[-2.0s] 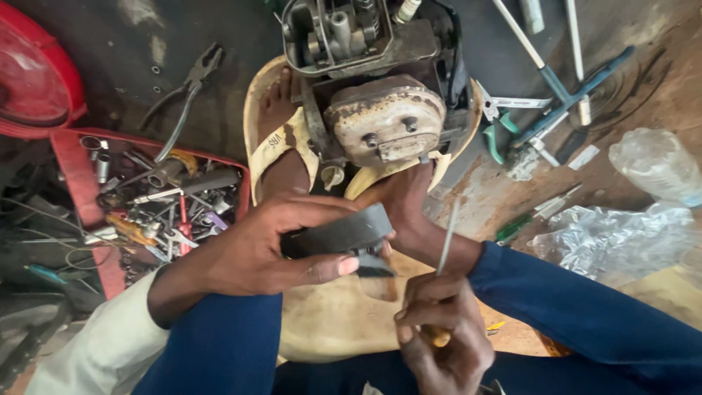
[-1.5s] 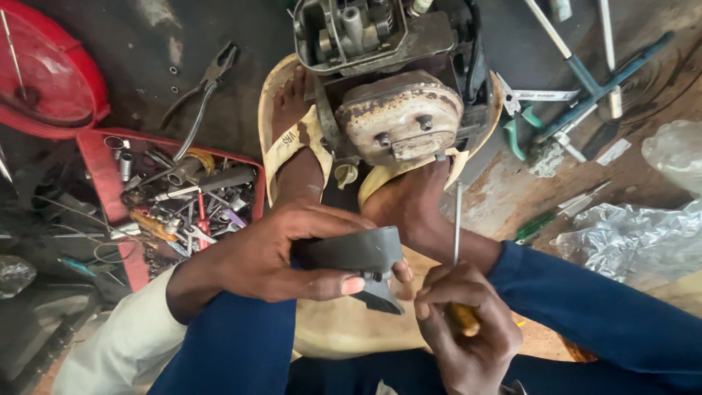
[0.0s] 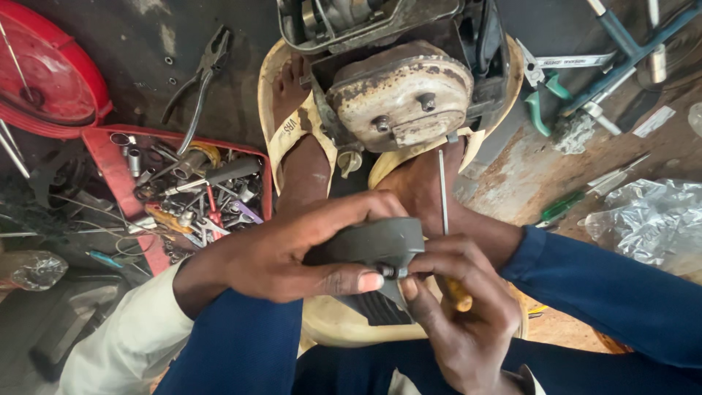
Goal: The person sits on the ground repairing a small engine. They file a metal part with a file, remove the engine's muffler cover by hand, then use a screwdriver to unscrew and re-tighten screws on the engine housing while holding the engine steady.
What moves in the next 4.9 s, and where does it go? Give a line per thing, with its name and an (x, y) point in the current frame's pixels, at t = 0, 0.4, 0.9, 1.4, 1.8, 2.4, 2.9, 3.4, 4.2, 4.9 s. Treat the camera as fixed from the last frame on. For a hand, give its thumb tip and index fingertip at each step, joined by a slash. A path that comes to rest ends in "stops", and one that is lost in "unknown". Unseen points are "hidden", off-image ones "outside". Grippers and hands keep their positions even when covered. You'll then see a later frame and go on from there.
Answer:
black plastic muffler cover: (371, 250) (384, 239) (397, 229) (377, 221) (339, 226) (325, 223) (322, 216) stops
yellow T-handle screwdriver: (451, 263) (460, 256) (484, 250) (495, 263) (496, 258) (482, 263) (496, 276) (507, 291) (473, 282) (474, 284)
small dark bolt: (387, 270) (394, 259) (422, 265) (446, 271) (480, 278) (462, 290) (456, 296) (449, 301) (449, 308) (445, 309)
left hand: (375, 288)/(396, 254) (372, 264)/(418, 224) (388, 260)/(433, 222) (396, 259)/(433, 223) (412, 322)/(449, 277) (414, 320)/(438, 288) (427, 316)/(434, 280) (423, 319)/(416, 288) (411, 331)/(435, 294) (412, 333)/(422, 293)
right hand: (405, 281)/(415, 264) (403, 274)/(429, 248) (406, 259)/(421, 248) (438, 280)/(460, 258) (490, 292)/(489, 274) (474, 303)/(477, 287) (457, 306)/(477, 300) (445, 308)/(480, 303) (473, 322)/(472, 305) (464, 323)/(468, 311)

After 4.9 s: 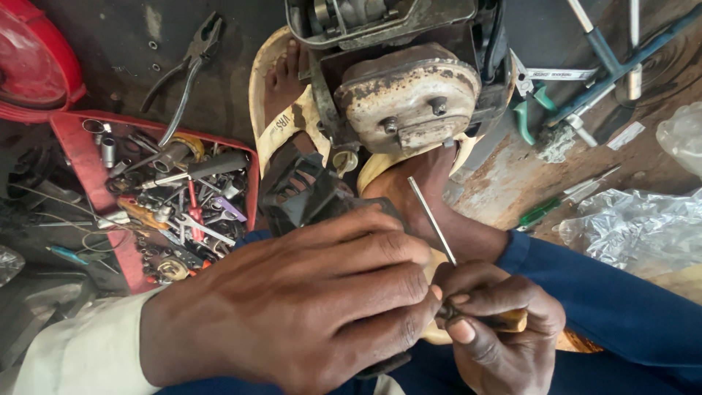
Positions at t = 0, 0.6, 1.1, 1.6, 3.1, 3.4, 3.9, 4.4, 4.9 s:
black plastic muffler cover: (324, 217) (325, 215) (328, 234) (348, 253) (433, 226) (443, 180) (414, 175) (421, 168) (434, 158)
yellow T-handle screwdriver: (469, 287) (484, 300) (490, 304) (495, 298) (519, 259) (579, 240) (527, 226) (499, 242) (516, 258)
left hand: (421, 339)/(432, 299) (390, 352)/(424, 308) (408, 348)/(422, 308) (412, 281)/(393, 261) (399, 268)/(461, 205) (410, 233)/(474, 173) (431, 234)/(478, 192) (457, 227)/(484, 174) (412, 201)/(473, 147)
right hand: (460, 326)/(463, 314) (445, 325)/(463, 307) (430, 326)/(465, 315) (424, 318)/(460, 316) (452, 248)/(482, 243) (513, 234)/(549, 239) (504, 234)/(522, 205) (485, 244)/(502, 224) (509, 252)/(538, 246)

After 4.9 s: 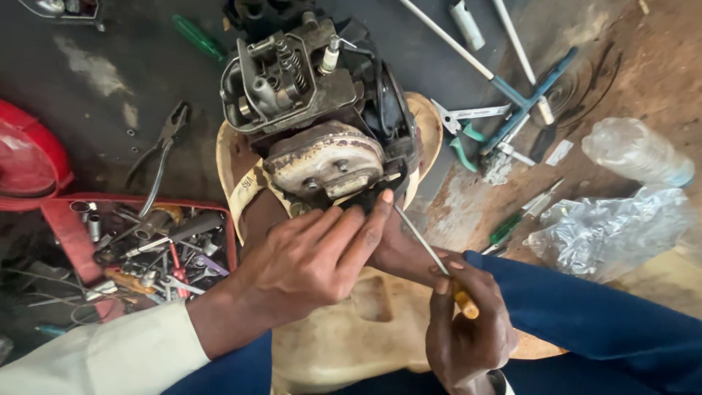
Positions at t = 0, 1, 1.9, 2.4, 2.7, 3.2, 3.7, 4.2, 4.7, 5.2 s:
black plastic muffler cover: (356, 202) (340, 208) (348, 201) (344, 199) (348, 197) (349, 195) (363, 195) stops
yellow T-handle screwdriver: (448, 276) (414, 273) (422, 266) (421, 264) (420, 272) (427, 272) (414, 277) (411, 278) (412, 277) (406, 275)
left hand: (347, 239)/(381, 190) (366, 247)/(383, 214) (359, 241)/(384, 206) (355, 236)/(379, 196) (355, 233)/(381, 195) (365, 229)/(384, 196) (350, 229)/(382, 197) stops
right hand: (443, 272)/(461, 263) (406, 286)/(405, 264) (416, 279)/(413, 260) (413, 283)/(421, 252) (416, 298)/(435, 242) (426, 294)/(456, 253) (420, 309)/(424, 266) (416, 312)/(423, 273) (394, 319)/(421, 282) (405, 310)/(454, 267)

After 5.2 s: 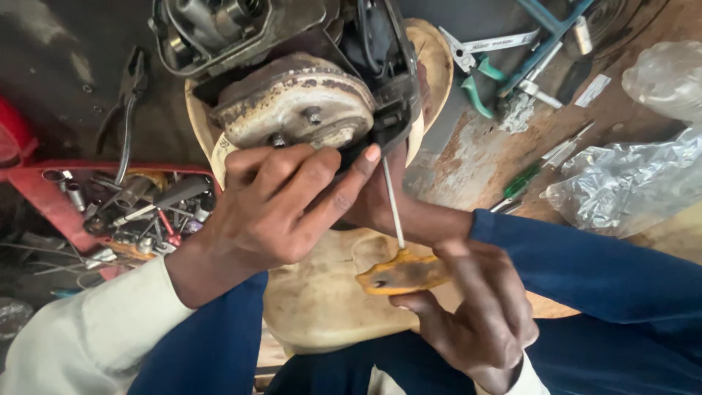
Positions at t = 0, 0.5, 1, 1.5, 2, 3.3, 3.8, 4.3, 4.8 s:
yellow T-handle screwdriver: (401, 248) (414, 245) (415, 266) (436, 217) (424, 165) (417, 183) (413, 213) (414, 246) (393, 258)
small dark bolt: hidden hidden hidden hidden hidden hidden hidden (394, 223) (367, 235)
left hand: (334, 192)/(372, 153) (333, 193)/(364, 155) (345, 190)/(375, 153) (325, 186)/(366, 143) (326, 180)/(363, 147) (329, 194)/(357, 162) (346, 191)/(364, 164) (339, 225)/(343, 189) (324, 212)/(329, 184)
right hand: (402, 287)/(459, 240) (417, 274)/(446, 235) (394, 311)/(418, 268) (421, 233)/(422, 229) (386, 156)/(403, 144) (387, 167)/(400, 162) (388, 195)/(402, 190) (393, 232)/(409, 224) (370, 240)/(383, 235)

